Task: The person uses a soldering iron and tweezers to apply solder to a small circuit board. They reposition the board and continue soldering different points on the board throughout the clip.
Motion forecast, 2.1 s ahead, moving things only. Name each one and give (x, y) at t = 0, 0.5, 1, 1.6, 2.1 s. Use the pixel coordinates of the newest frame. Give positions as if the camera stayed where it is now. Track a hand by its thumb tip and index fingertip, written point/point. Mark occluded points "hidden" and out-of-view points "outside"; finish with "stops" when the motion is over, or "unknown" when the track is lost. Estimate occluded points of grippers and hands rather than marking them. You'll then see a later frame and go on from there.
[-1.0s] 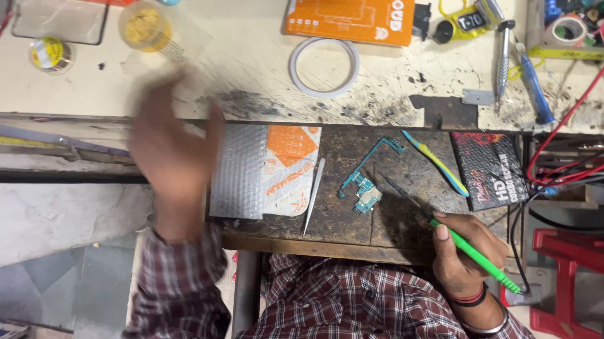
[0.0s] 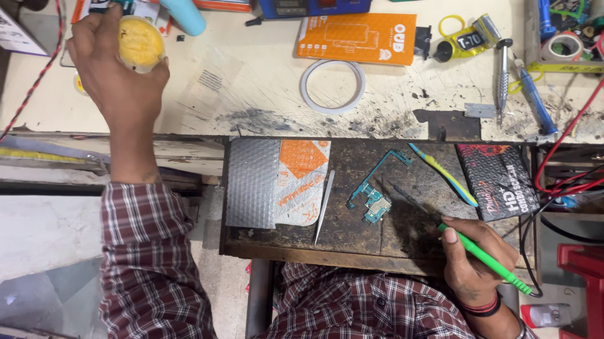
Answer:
round tub of yellow flux paste: (139, 43) (277, 158) (345, 162) (354, 165) (354, 165)
metal tweezers: (325, 205) (325, 205) (325, 205) (327, 199) (341, 190)
left hand: (165, 64)/(122, 14) (286, 176)/(270, 132) (348, 183)/(339, 143) (316, 219)/(313, 192) (317, 217)/(313, 201)

